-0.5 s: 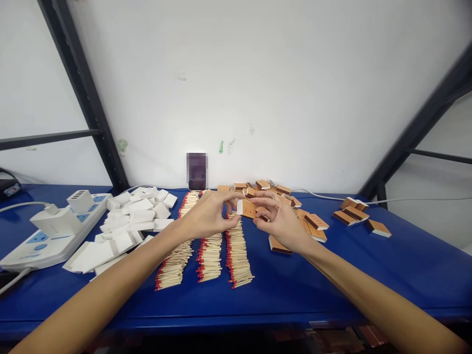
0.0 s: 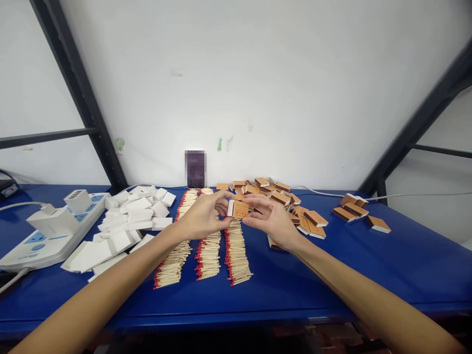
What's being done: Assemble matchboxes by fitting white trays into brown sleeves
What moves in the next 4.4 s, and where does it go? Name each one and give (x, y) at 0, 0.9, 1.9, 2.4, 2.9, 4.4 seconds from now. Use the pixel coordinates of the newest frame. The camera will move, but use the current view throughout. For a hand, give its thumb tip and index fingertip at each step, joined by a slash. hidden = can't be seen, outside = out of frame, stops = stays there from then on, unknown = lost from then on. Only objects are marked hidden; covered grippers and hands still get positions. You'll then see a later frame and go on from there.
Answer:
brown matchbox sleeve: (240, 209) (243, 215) (299, 207) (313, 249) stops
white matchbox tray: (231, 207) (231, 216) (235, 223) (220, 203) (133, 203) hidden
brown matchbox sleeve: hidden hidden hidden hidden (343, 216) (243, 217)
left hand: (231, 219)/(238, 202) (234, 217)/(233, 217) (227, 229)/(227, 221) (214, 210)/(212, 205) (129, 213)/(126, 206) (235, 215)/(239, 213)
right hand: (243, 220)/(242, 202) (243, 223)/(235, 214) (294, 209)/(290, 199) (326, 243)/(325, 234) (340, 222)/(338, 220) (247, 229)/(244, 215)

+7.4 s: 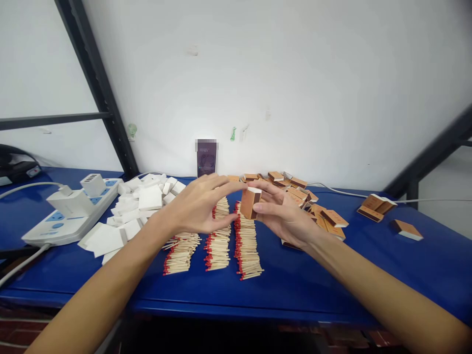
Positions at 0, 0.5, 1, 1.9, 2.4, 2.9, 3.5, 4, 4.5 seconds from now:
brown matchbox sleeve: (250, 204) (246, 197) (232, 200) (248, 202) (300, 182) hidden hidden hidden hidden
white matchbox tray: (254, 191) (223, 197) (219, 200) (221, 214) (218, 206) (180, 175) hidden hidden hidden
brown matchbox: hidden hidden hidden hidden hidden hidden (360, 210) (350, 202) (348, 201)
left hand: (233, 211)/(245, 188) (233, 205)/(240, 185) (224, 207)/(221, 203) (212, 219)/(218, 213) (211, 211)/(214, 207) (180, 182)/(177, 172) (172, 178)/(165, 171) (188, 186)/(191, 185) (182, 198)/(189, 192)
right hand: (254, 207)/(250, 186) (247, 205)/(238, 186) (235, 204)/(232, 201) (250, 207)/(250, 202) (295, 181)/(299, 180) unknown

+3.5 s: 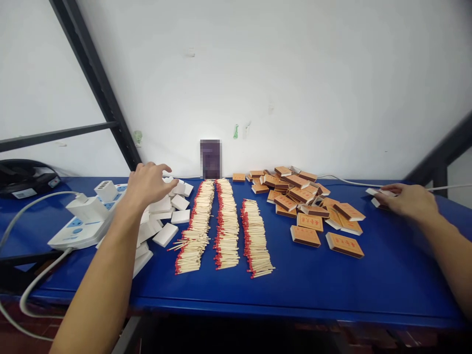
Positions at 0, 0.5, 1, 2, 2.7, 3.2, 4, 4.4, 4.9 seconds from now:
brown matchbox sleeve: hidden hidden hidden hidden (375, 178) (378, 177) (377, 176) (378, 175) (344, 167)
brown matchbox: (378, 201) (365, 193) (363, 192) (348, 195) stops
left hand: (177, 180)/(170, 173) (193, 187)/(196, 185) (188, 198)/(195, 193) (177, 181)/(180, 179) (179, 202)/(183, 198) (181, 221)/(190, 196) (187, 199)/(186, 185) (174, 231)/(177, 212) (164, 221)/(167, 215)
right hand: (372, 192)/(380, 191) (359, 192)/(371, 193) (360, 190)/(360, 190) unknown

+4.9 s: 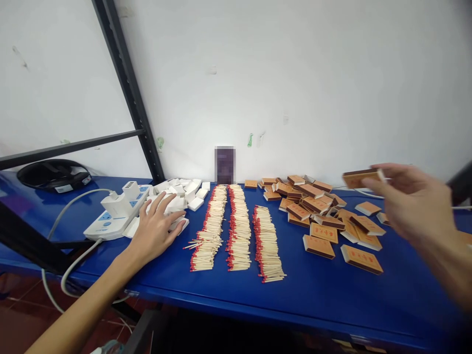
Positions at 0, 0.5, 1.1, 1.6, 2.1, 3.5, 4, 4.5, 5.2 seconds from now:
brown matchbox sleeve: (361, 178) (259, 192) (251, 195) (235, 194) (219, 213) (321, 187) (321, 187) (321, 187) hidden
white matchbox tray: (381, 176) (249, 195) (238, 197) (221, 205) (206, 212) (211, 216) (203, 197) hidden hidden
left hand: (182, 220)/(184, 215) (238, 178)/(237, 178) (246, 202)/(247, 188) (226, 187)/(223, 203) (208, 218)/(215, 207) (209, 220)/(213, 211) (202, 201)/(204, 195) (187, 193)/(183, 186) (203, 191)/(205, 188)
right hand: (359, 180)/(369, 167) (264, 190)/(268, 186) (254, 191)/(253, 193) (235, 185)/(237, 191) (218, 222)/(216, 209) (331, 185)/(331, 186) unknown

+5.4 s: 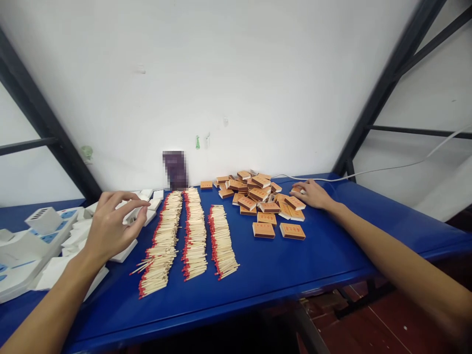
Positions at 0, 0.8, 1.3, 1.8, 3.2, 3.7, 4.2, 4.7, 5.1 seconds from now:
brown matchbox: (297, 190) (249, 253) (249, 254) (249, 254) (249, 254) (249, 254) (249, 253) (249, 239) (250, 229)
brown matchbox sleeve: hidden hidden (220, 203) (200, 213) (222, 226) (253, 200) (233, 226) stops
white matchbox tray: hidden hidden (230, 196) hidden (194, 245) (187, 224) (126, 208) hidden hidden
left hand: (144, 208)/(147, 205) (183, 187)/(187, 189) (215, 217)/(220, 194) (190, 224)/(201, 209) (193, 255)/(197, 242) (184, 229)/(186, 219) (130, 213)/(125, 202) (156, 201)/(157, 194) (162, 183)/(166, 189)
right hand: (290, 191)/(292, 189) (249, 266)/(241, 246) (220, 208)/(222, 191) (200, 220)/(216, 210) (225, 232)/(222, 220) (255, 208)/(255, 199) (256, 264)/(240, 249) (262, 238)/(238, 222) (251, 237)/(226, 221)

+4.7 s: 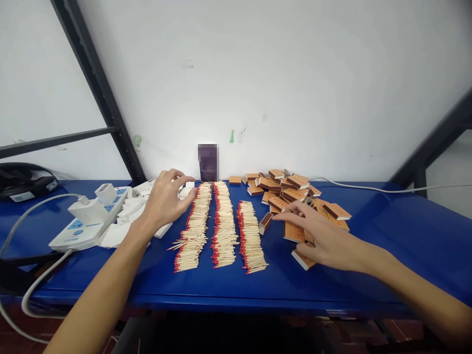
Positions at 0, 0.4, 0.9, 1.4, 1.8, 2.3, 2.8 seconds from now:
brown matchbox: (282, 240) (283, 229) (278, 193) (259, 174) (257, 182) (252, 194) (255, 190)
left hand: (193, 188)/(194, 182) (201, 172)/(203, 177) (206, 187)/(205, 188) (207, 193)/(210, 190) (255, 179)/(262, 183) (262, 191)/(257, 188) (253, 195)/(252, 193)
right hand: (297, 241)/(270, 219) (283, 237)/(256, 217) (274, 197)/(261, 184) (256, 181)/(253, 162) (256, 200)/(260, 169) (261, 187)/(263, 190) (258, 186)/(264, 188)

